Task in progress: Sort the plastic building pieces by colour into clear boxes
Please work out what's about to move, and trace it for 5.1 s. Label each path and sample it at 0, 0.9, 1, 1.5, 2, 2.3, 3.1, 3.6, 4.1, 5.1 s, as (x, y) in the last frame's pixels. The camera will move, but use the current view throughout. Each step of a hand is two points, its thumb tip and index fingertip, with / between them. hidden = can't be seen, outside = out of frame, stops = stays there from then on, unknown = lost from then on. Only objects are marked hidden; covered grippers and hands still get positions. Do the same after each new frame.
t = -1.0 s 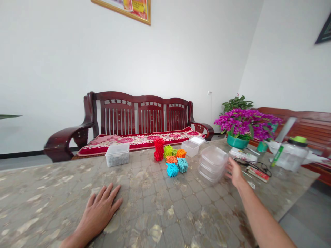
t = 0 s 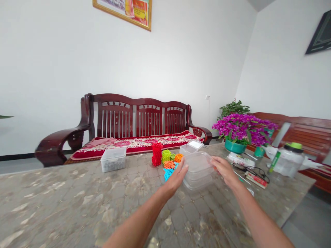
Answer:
clear plastic box: (198, 167) (116, 191) (115, 190) (112, 188) (109, 189) (108, 189) (105, 192) (103, 198) (102, 195) (115, 197)
clear plastic lid: (198, 162) (108, 186) (107, 185) (101, 183) (97, 184) (94, 184) (91, 186) (75, 192) (76, 187) (129, 154)
left hand: (188, 166)/(186, 158) (103, 192)/(108, 181) (104, 191)/(109, 181) (100, 187)/(102, 175) (100, 183)/(102, 175) (98, 183)/(102, 176) (96, 182)/(102, 176) (99, 182)/(104, 176) (101, 185)/(101, 172) (101, 190)/(106, 180)
right hand: (209, 159)/(208, 159) (132, 198)/(128, 188) (132, 196)/(126, 190) (132, 195)/(121, 192) (130, 198)/(118, 194) (130, 192)/(119, 194) (125, 195)/(113, 198) (120, 188)/(114, 190) (119, 187)/(114, 187) (162, 156)/(162, 152)

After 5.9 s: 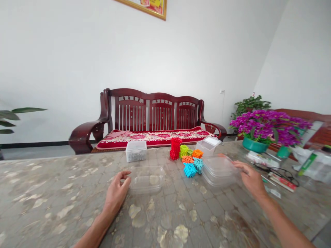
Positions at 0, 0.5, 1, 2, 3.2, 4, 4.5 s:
left hand: (129, 177)/(130, 174) (135, 176)/(135, 164) (142, 189)/(140, 168) (144, 188)/(142, 167) (142, 186)/(138, 165) (139, 186)/(136, 165) (139, 185)/(136, 165)
right hand: (242, 173)/(235, 167) (173, 181)/(172, 165) (160, 190)/(160, 169) (195, 170)/(193, 164) (174, 181)/(169, 174) (188, 170)/(188, 163) (189, 170)/(190, 163)

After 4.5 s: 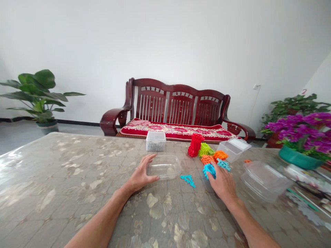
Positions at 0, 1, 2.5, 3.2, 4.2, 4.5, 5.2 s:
clear plastic box: (164, 167) (168, 176) stops
blue square frame piece: (209, 169) (166, 171) (161, 176) stops
solid blue square piece: hidden hidden (207, 170) (207, 170) (179, 182) stops
left hand: (158, 176)/(156, 155) (165, 192)/(161, 155) (164, 185)/(159, 156) stops
right hand: (210, 171)/(211, 163) (170, 181)/(165, 159) (211, 176)/(206, 168) (212, 173)/(208, 168) (192, 173)/(184, 163) (212, 174)/(207, 167) (212, 173)/(207, 167)

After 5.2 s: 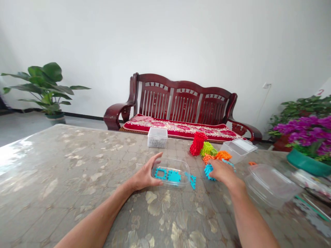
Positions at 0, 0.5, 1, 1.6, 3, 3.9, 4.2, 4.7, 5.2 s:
clear plastic box: (170, 173) (174, 181) (177, 179) (173, 174) (173, 175) (172, 177) (175, 177) stops
blue open frame piece: (209, 169) (179, 175) (172, 180) hidden hidden hidden hidden hidden hidden
blue ring piece: hidden hidden hidden hidden hidden (211, 174) (211, 174) (207, 171) (200, 163)
left hand: (164, 184)/(161, 154) (170, 196)/(169, 158) (168, 191)/(166, 156) (168, 185)/(166, 155) (165, 183)/(167, 158) (168, 187)/(166, 156) (167, 187)/(166, 155) stops
right hand: (214, 173)/(209, 167) (186, 178)/(173, 167) (194, 166)/(188, 157) (211, 176)/(209, 171) unknown

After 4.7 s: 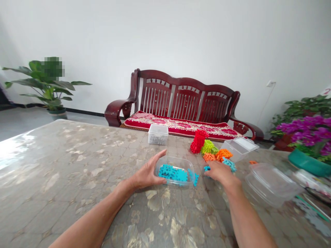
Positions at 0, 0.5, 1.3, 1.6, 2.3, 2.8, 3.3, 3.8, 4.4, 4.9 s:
blue ring piece: (207, 169) (200, 160) (175, 173) hidden hidden hidden hidden hidden hidden hidden
blue notched frame piece: hidden (207, 175) (208, 173) (204, 170) (176, 170) (173, 172) hidden hidden hidden hidden
light blue frame piece: hidden hidden hidden hidden hidden hidden (226, 162) (225, 161) (199, 174) (199, 174)
right hand: (208, 173)/(207, 168) (199, 166)/(194, 156) (211, 172)/(209, 169) (209, 176)/(205, 170) (181, 176)/(172, 167) (206, 155)/(201, 150) (230, 162)/(228, 161) (227, 165)/(227, 160) (225, 164)/(224, 163) (226, 168)/(226, 165)

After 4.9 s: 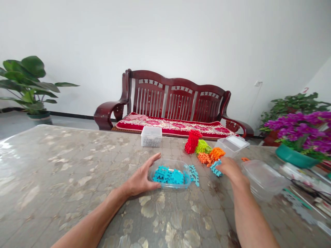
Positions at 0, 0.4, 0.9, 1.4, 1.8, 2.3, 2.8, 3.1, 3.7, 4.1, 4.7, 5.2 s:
light blue gear piece: (216, 165) (215, 166) (183, 170) (175, 166) (163, 171) stops
light blue gear piece: hidden hidden hidden hidden hidden (215, 167) (215, 165) (186, 164) (175, 177) stops
right hand: (220, 166)/(219, 164) (220, 168)/(219, 165) (185, 178)/(177, 163) (171, 178)/(169, 159) (187, 161)/(184, 155) (217, 168)/(218, 167) (219, 166)/(219, 163) (189, 169)/(185, 157) (203, 164)/(200, 160) (218, 170)/(218, 168) (193, 172)/(190, 170) (193, 165)/(189, 161)

